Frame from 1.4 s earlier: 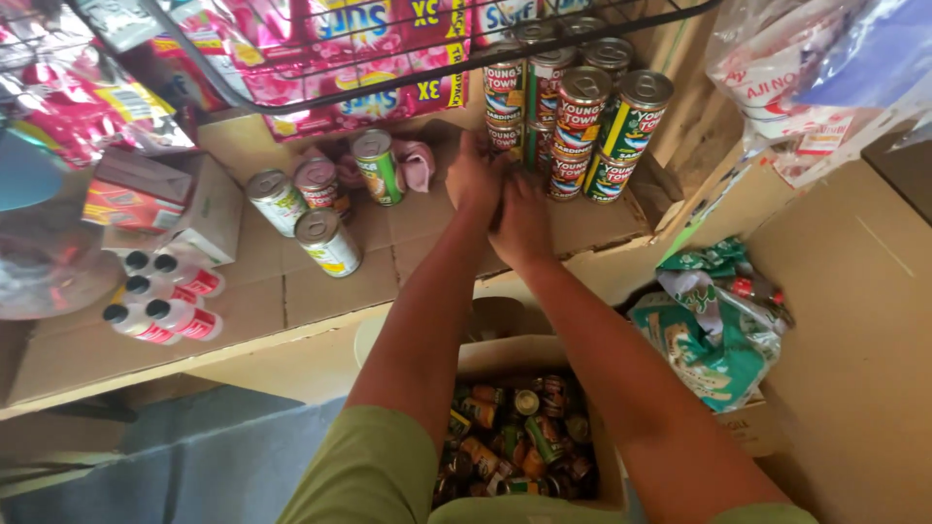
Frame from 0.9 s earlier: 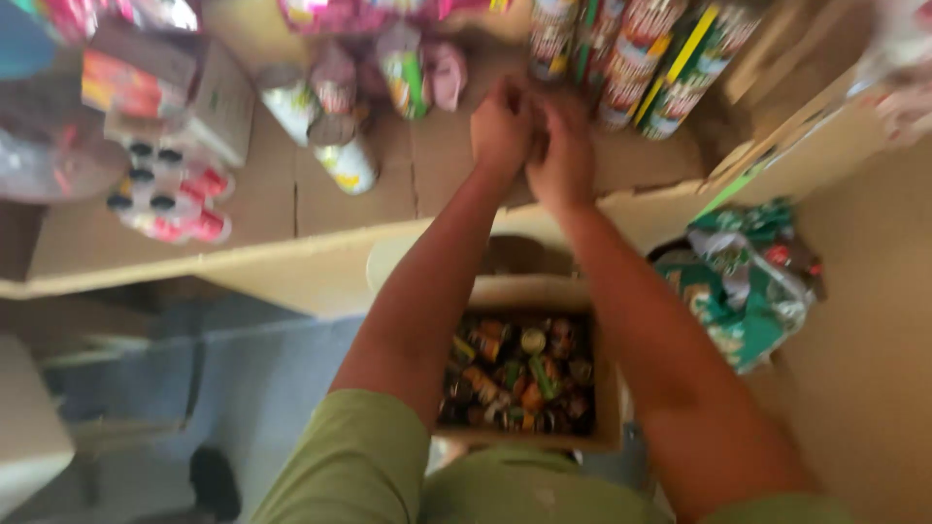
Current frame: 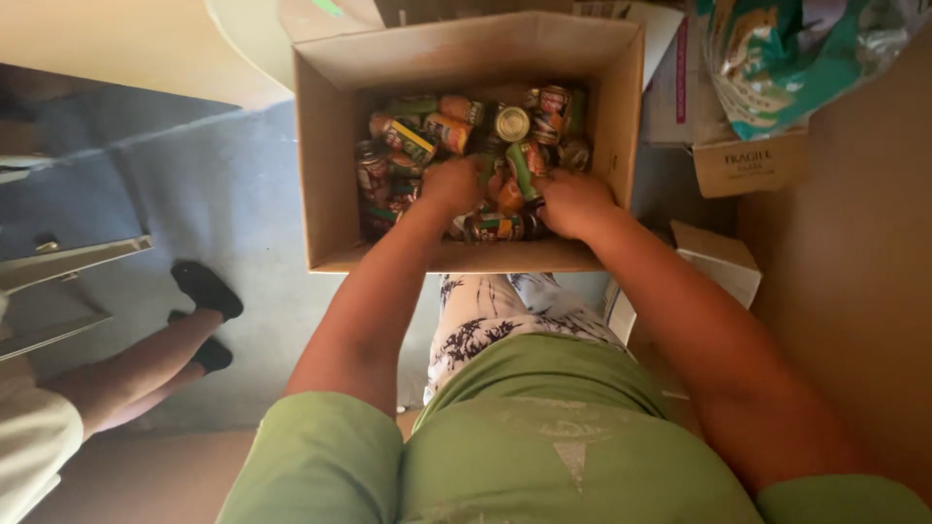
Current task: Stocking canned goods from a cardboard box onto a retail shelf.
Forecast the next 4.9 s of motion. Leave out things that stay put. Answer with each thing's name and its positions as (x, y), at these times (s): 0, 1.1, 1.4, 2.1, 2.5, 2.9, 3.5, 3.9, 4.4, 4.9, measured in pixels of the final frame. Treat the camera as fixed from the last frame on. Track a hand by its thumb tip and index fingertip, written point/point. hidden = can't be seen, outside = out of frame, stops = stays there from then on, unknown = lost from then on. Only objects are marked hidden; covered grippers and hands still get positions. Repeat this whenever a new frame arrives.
red Young's Town sardine can: hidden (517, 196) (520, 218) (532, 220) (522, 219) (545, 57) outside outside outside outside
green and yellow Young's Town sardine can: (549, 114) (549, 114) (549, 114) (544, 93) (548, 125) (385, 59) outside outside outside outside
left hand: (489, 181)/(486, 163) (454, 131)/(448, 130) (468, 147)/(475, 98) (554, 113)/(550, 92) (541, 151)/(532, 91) (443, 95)/outside outside outside outside outside
right hand: (543, 211)/(537, 186) (527, 222)/(537, 168) (540, 236)/(542, 195) (553, 215)/(552, 204) (539, 242)/(542, 199) (513, 123)/(555, 6) outside outside outside outside

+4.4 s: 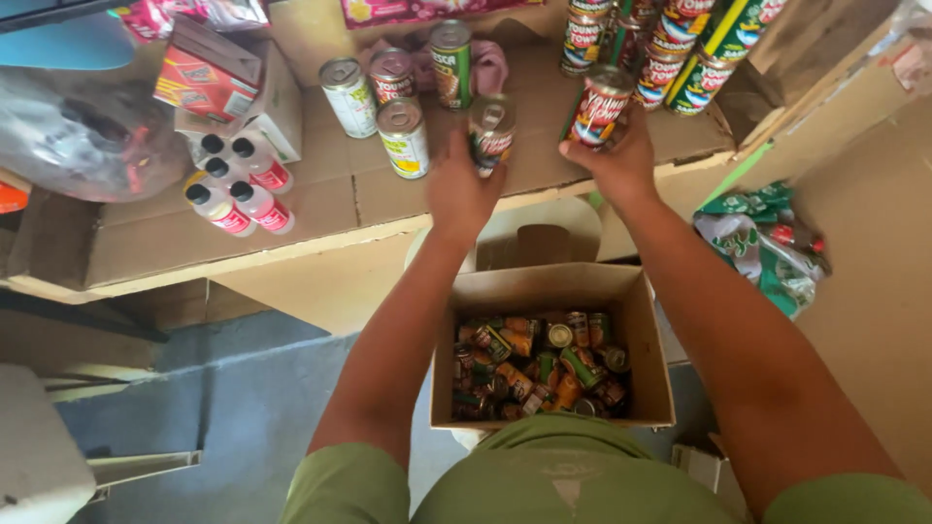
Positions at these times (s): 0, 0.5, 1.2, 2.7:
red Young's Town sardine can: (599, 109) (513, 132) (585, 127) (571, 92)
green and yellow Young's Town sardine can: (491, 134) (360, 156) (342, 135) (342, 135)
red Young's Town sardine can: (393, 77) (393, 77) hidden (598, 20)
white and yellow drink can: (403, 138) (328, 122) (305, 105) (305, 105)
left hand: (500, 166)/(463, 120) (395, 179)/(327, 151) (414, 80)/(396, 37) (571, 125)/(547, 91)
right hand: (563, 145)/(607, 99) (489, 170)/(531, 115) (560, 171)/(583, 112) (566, 110)/(606, 64)

